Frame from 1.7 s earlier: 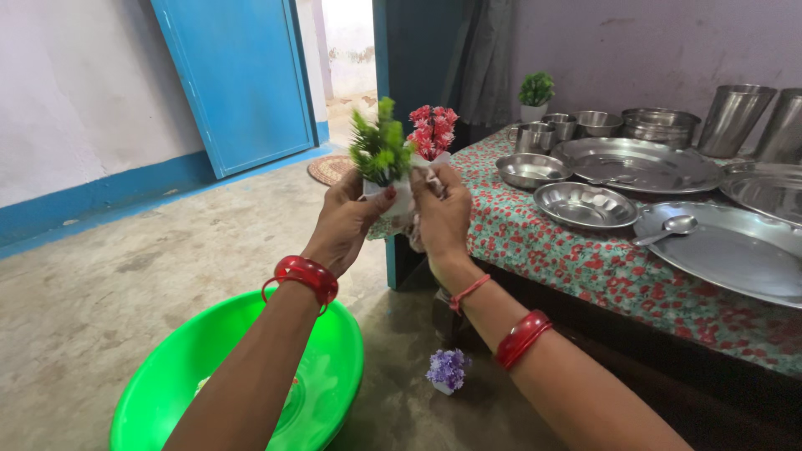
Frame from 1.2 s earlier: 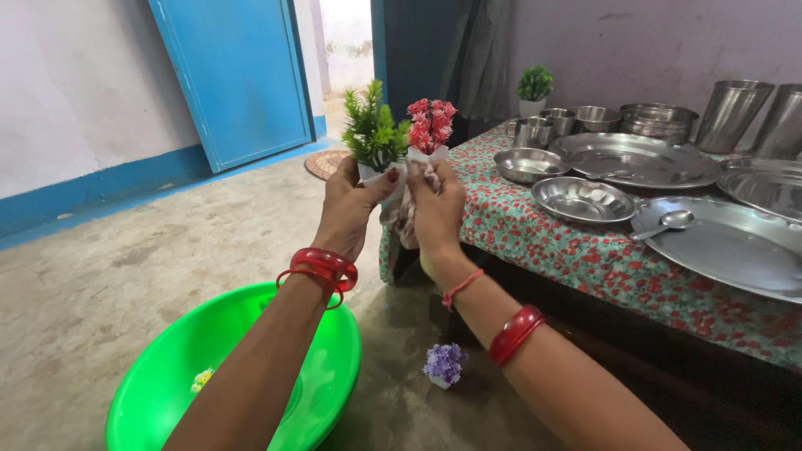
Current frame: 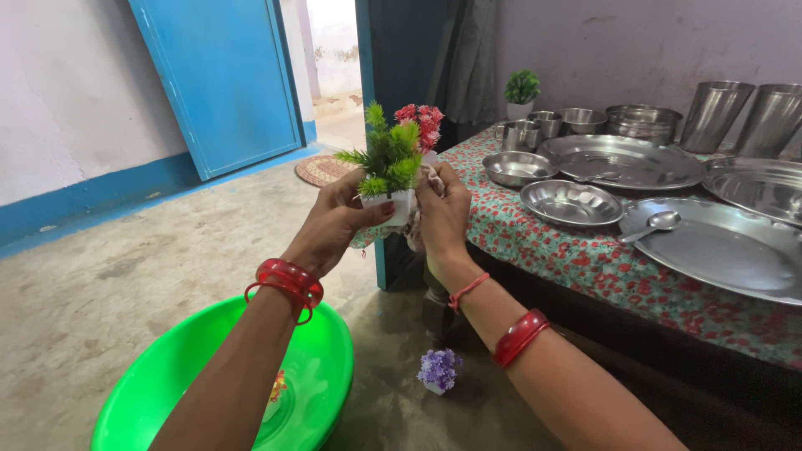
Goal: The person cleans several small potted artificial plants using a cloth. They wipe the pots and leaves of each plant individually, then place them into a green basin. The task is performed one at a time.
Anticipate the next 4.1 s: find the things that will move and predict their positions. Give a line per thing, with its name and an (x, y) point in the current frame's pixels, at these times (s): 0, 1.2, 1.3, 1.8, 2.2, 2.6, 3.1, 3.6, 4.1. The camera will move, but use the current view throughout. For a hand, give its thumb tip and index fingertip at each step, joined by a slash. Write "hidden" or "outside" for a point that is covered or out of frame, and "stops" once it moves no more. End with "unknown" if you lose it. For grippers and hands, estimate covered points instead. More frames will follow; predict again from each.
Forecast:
green artificial plant in white pot: (388, 172) (362, 164) (372, 164) (375, 147) (375, 161) (383, 165) (377, 160) (391, 169) (386, 167)
pale pink patterned cloth: (420, 207) (401, 221) (404, 215) (409, 204) (414, 201) (419, 203) (425, 203) (426, 203) (423, 210)
left hand: (391, 207)/(392, 171) (386, 201)/(377, 173) (388, 206)/(382, 171) (392, 182)/(388, 166) (383, 190)/(387, 170) stops
right hand: (412, 173)/(410, 185) (402, 174)/(400, 178) (407, 176)/(403, 172) (412, 171)/(413, 179) (407, 178)/(406, 171) (417, 183)/(410, 170) (429, 181)/(428, 172) (426, 185)/(423, 171) (427, 186)/(424, 177)

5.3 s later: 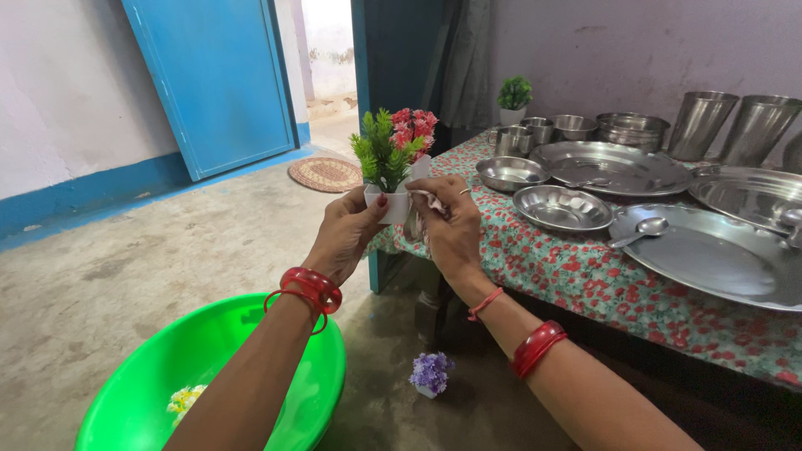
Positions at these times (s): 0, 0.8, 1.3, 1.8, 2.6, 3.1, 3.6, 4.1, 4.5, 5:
green artificial plant in white pot: (386, 169) (395, 166) (386, 164) (398, 161) (386, 161) (394, 171) (374, 231) (342, 376) (357, 419) (372, 389)
pale pink patterned cloth: (420, 213) (424, 208) (416, 215) (427, 203) (419, 205) (428, 210) (405, 273) (393, 400) (396, 430) (418, 416)
left hand: (381, 197)/(392, 191) (387, 197)/(397, 189) (385, 193)/(395, 184) (390, 194)/(400, 182) (400, 197)/(391, 181) (388, 195)/(398, 186) (371, 249)/(378, 248) (343, 390)/(353, 395) (349, 408)/(360, 415) (370, 395)/(378, 395)
right hand: (418, 194)/(412, 184) (420, 188)/(417, 177) (420, 190)/(414, 179) (421, 187)/(418, 177) (414, 191)/(416, 183) (421, 189)/(423, 185) (397, 242)/(396, 240) (372, 383)/(368, 377) (375, 403)/(373, 398) (391, 387)/(389, 384)

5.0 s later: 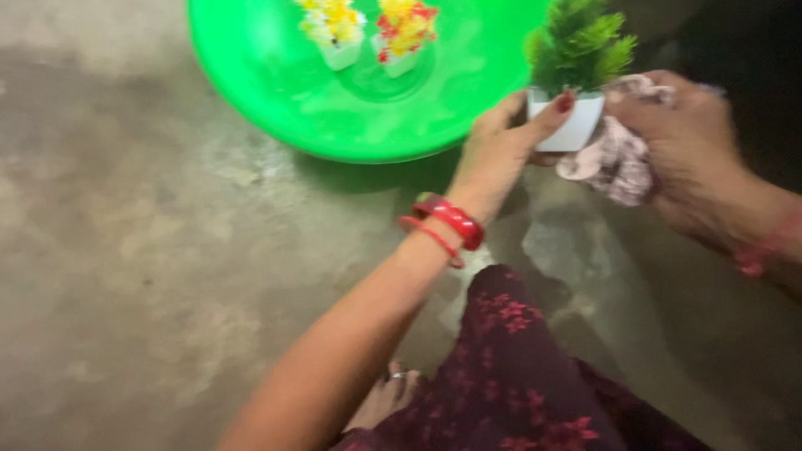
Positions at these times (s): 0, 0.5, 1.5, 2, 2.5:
green artificial plant in white pot: (573, 75) (569, 76) outside hidden hidden
pale pink patterned cloth: (617, 153) (604, 149) (641, 112) hidden hidden
left hand: (573, 84)/(566, 90) (555, 103)/(558, 93) (620, 50)/(595, 16) unknown
right hand: (602, 87)/(598, 81) (594, 92)/(594, 81) (671, 21)/(663, 32) unknown

